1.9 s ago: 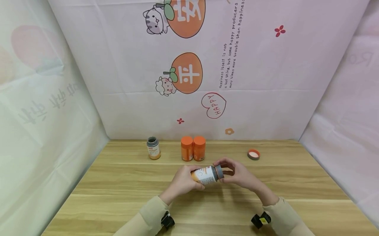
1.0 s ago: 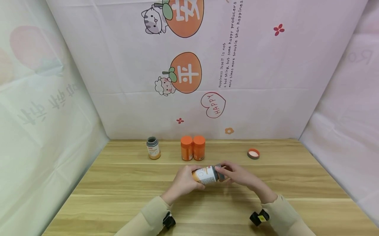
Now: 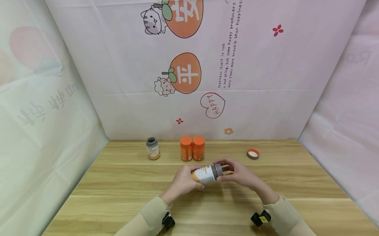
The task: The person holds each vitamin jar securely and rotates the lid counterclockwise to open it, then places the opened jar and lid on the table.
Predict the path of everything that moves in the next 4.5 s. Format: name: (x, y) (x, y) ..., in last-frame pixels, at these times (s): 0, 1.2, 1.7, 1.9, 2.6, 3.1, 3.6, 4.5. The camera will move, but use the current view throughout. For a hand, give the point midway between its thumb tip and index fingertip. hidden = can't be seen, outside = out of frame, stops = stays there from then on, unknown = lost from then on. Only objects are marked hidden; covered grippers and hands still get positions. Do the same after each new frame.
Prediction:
gray vitamin jar with white label: (204, 174) (204, 174) (204, 173) (204, 172) (201, 169) (198, 167) (193, 165) (180, 162)
gray lid with orange interior: (219, 170) (221, 170) (223, 168) (223, 168) (221, 167) (224, 168) (227, 169) (235, 168)
left hand: (208, 178) (208, 177) (207, 177) (208, 177) (206, 174) (203, 173) (198, 171) (186, 166)
right hand: (219, 171) (221, 171) (222, 169) (223, 169) (222, 167) (225, 168) (228, 168) (237, 166)

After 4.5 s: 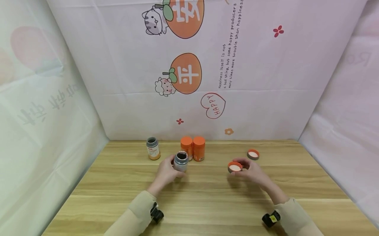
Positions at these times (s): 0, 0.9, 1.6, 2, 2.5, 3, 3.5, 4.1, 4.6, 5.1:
gray vitamin jar with white label: (181, 163) (171, 161) (164, 161) (161, 160) (158, 159) (155, 158) (153, 158) (150, 158) stops
gray lid with orange interior: (235, 168) (242, 167) (247, 167) (251, 166) (255, 165) (256, 164) stops
left hand: (186, 166) (177, 165) (171, 165) (168, 163) (163, 162) (160, 160) (158, 160) (155, 159) stops
right hand: (237, 166) (243, 166) (249, 165) (252, 165) (257, 165) (258, 164) (259, 164) stops

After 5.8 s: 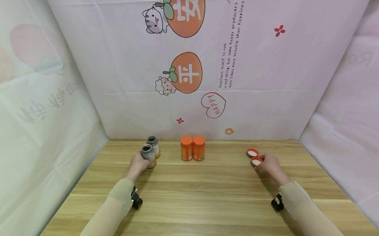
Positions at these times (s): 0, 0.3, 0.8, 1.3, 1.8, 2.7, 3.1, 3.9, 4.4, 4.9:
left hand: (153, 159) (153, 160) (151, 162) (150, 167) (155, 169) (170, 168) (175, 163) (181, 156) (184, 154) (188, 153)
right hand: (261, 164) (262, 164) (267, 166) (269, 169) (263, 174) (246, 173) (241, 170) (235, 166) (233, 165) (231, 165)

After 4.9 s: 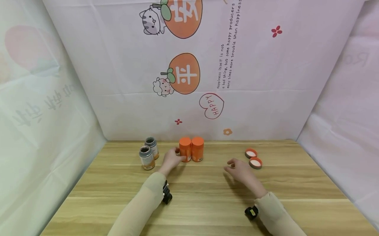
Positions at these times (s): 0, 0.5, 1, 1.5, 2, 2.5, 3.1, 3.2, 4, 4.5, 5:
orange vitamin jar: (185, 152) (185, 152) (185, 153) (184, 155) (183, 158) (186, 162) (192, 169) (193, 169) (199, 173) (201, 174) (204, 174)
orange screw lid: (185, 141) (185, 141) (185, 142) (184, 143) (183, 146) (189, 151) (198, 158) (199, 159) (208, 166) (211, 167) (214, 168)
left hand: (187, 153) (190, 152) (190, 152) (190, 153) (189, 157) (191, 163) (196, 171) (196, 173) (203, 178) (205, 178) (207, 179)
right hand: (230, 166) (230, 165) (230, 166) (229, 166) (230, 166) (228, 165) (223, 164) (222, 164) (217, 161) (214, 161) (213, 165)

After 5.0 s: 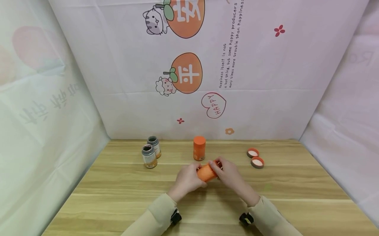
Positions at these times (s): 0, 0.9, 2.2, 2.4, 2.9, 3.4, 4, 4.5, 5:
left hand: (209, 178) (211, 181) (212, 185) (212, 185) (211, 187) (211, 187) (211, 182) (210, 182) (208, 177)

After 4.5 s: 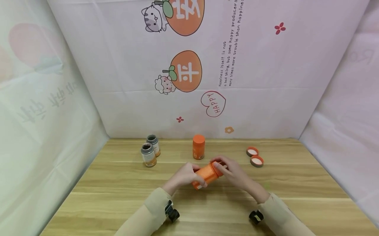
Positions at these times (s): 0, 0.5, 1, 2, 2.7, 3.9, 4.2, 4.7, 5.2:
left hand: (210, 181) (208, 176) (205, 175) (203, 175) (204, 178) (206, 178) stops

